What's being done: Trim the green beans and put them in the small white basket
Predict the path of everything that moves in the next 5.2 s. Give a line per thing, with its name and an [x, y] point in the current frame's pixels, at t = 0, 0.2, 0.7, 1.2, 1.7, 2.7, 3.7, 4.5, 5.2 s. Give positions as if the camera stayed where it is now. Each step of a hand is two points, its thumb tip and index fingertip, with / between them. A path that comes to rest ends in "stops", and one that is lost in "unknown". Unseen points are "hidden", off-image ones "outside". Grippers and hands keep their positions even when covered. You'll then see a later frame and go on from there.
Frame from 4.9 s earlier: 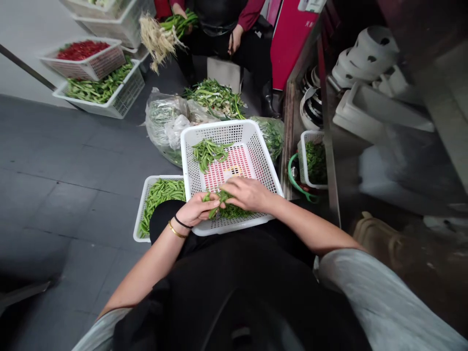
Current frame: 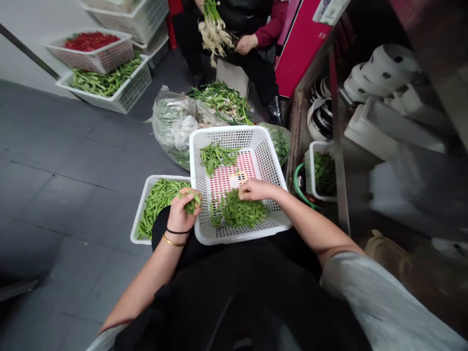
handful of green beans: [192, 203] [197, 206] [204, 216] [201, 212] [203, 210] [210, 203] [224, 224] [203, 207] [214, 212]
left hand: [198, 196]/[198, 197] [196, 197]/[202, 196] [213, 197]/[206, 209] [210, 196]/[208, 204] [214, 197]/[210, 204] [222, 198]/[219, 197] [239, 220]/[237, 220] [206, 194]/[209, 194] [229, 204]/[223, 207]
right hand: [236, 197]/[239, 198] [221, 167]/[226, 166] [227, 160]/[227, 162] [213, 160]/[217, 157] [218, 168]/[214, 159] [230, 197]/[230, 199] [255, 210]/[252, 199] [244, 185]/[244, 180] [230, 218]/[233, 218]

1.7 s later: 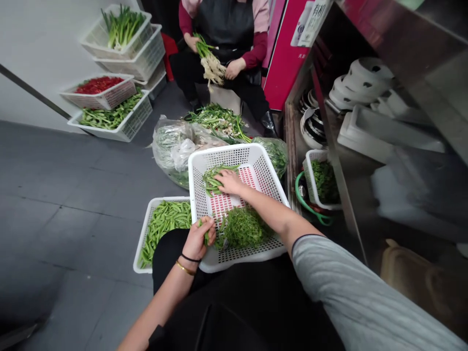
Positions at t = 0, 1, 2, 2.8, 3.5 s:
handful of green beans: [205, 234] [211, 226] [226, 250] [204, 233] [216, 236]
left hand: [215, 219]/[212, 227] [223, 220]/[220, 218] [240, 244]/[239, 243] [206, 219]/[209, 217] [230, 226]/[225, 230]
right hand: [218, 187]/[214, 178] [231, 217]/[232, 218] [256, 232]/[253, 219] [245, 202]/[246, 197] [232, 240]/[237, 240]

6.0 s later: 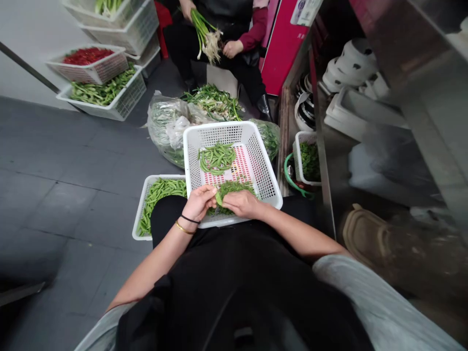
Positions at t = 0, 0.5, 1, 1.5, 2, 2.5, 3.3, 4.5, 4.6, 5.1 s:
handful of green beans: [219, 198] [220, 216] [218, 212] [183, 183] [207, 189] [208, 178] [206, 177] [199, 187] [197, 183] [215, 196]
left hand: [218, 191]/[216, 193] [228, 207]/[226, 206] [226, 210]/[226, 209] [185, 175]/[188, 174] [214, 179]/[213, 184] [223, 174]/[219, 178] [214, 173]/[210, 179] [206, 179]/[204, 183] [210, 180]/[204, 187] [224, 201]/[225, 206]
right hand: [223, 206]/[226, 209] [239, 195]/[243, 202] [225, 204]/[229, 208] [237, 191]/[240, 188] [227, 173]/[228, 174] [224, 180]/[227, 180] [237, 176]/[236, 171] [214, 172]/[214, 169] [214, 172]/[214, 169] [225, 191]/[231, 197]

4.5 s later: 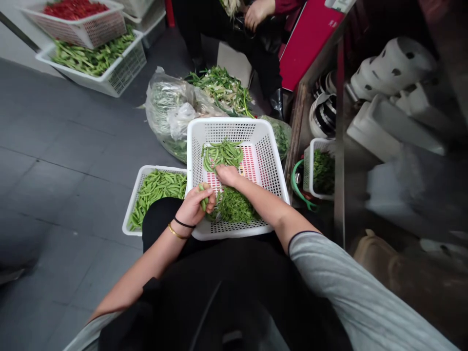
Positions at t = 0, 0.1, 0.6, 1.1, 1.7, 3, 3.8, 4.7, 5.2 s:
handful of green beans: [204, 198] [202, 193] [223, 214] [218, 207] [227, 213] [220, 207] [225, 226] [202, 202] [213, 189]
left hand: [214, 190]/[209, 193] [217, 191]/[209, 196] [235, 222]/[234, 226] [229, 203]/[227, 207] [237, 217]/[234, 216] [232, 210]/[232, 206] [235, 229]/[239, 227] [211, 198]/[212, 196] [228, 186]/[222, 191]
right hand: [218, 174]/[218, 170] [219, 174]/[219, 170] [237, 209]/[241, 215] [246, 191]/[249, 197] [233, 210]/[239, 213] [237, 217]/[241, 220] [261, 204]/[258, 198] [232, 160]/[233, 155] [227, 195]/[228, 195]

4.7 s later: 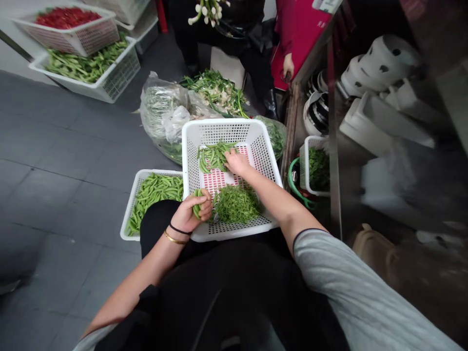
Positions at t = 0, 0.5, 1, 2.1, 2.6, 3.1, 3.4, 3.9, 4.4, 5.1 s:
handful of green beans: [197, 204] [209, 190] [209, 183] [214, 212] [197, 212] [178, 203] [180, 203] [209, 208] [213, 223] [187, 199]
left hand: [206, 199]/[207, 197] [224, 186]/[218, 191] [221, 190]/[218, 187] [217, 195]/[214, 201] [216, 213]/[213, 206] [187, 197]/[185, 199] [187, 197]/[188, 193] [224, 207]/[219, 208] [230, 224]/[228, 218] [190, 190]/[195, 187]
right hand: [228, 161]/[228, 156] [223, 196]/[224, 196] [224, 175]/[224, 175] [228, 193]/[229, 195] [227, 213]/[231, 212] [236, 201]/[238, 202] [214, 180]/[221, 177] [220, 225]/[223, 224] [246, 212]/[245, 199] [239, 192]/[242, 185]

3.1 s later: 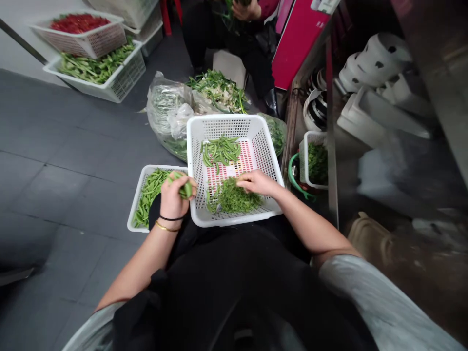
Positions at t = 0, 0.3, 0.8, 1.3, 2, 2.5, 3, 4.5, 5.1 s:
handful of green beans: [184, 185] [185, 186] [211, 192] [216, 204] [191, 183] [205, 184] [212, 207] [204, 179] [214, 193]
left hand: [192, 180]/[190, 182] [192, 181]/[192, 178] [226, 191]/[221, 193] [231, 204]/[229, 201] [195, 175]/[198, 173] [220, 182]/[216, 186] [225, 209]/[225, 208] [220, 176]/[216, 180] [227, 195]/[223, 195]
right hand: [237, 188]/[238, 190] [216, 172]/[223, 169] [222, 208]/[224, 208] [245, 194]/[245, 184] [240, 183]/[243, 177] [230, 181]/[232, 184] [263, 178]/[261, 177] [232, 177]/[231, 176] [226, 186]/[227, 188]

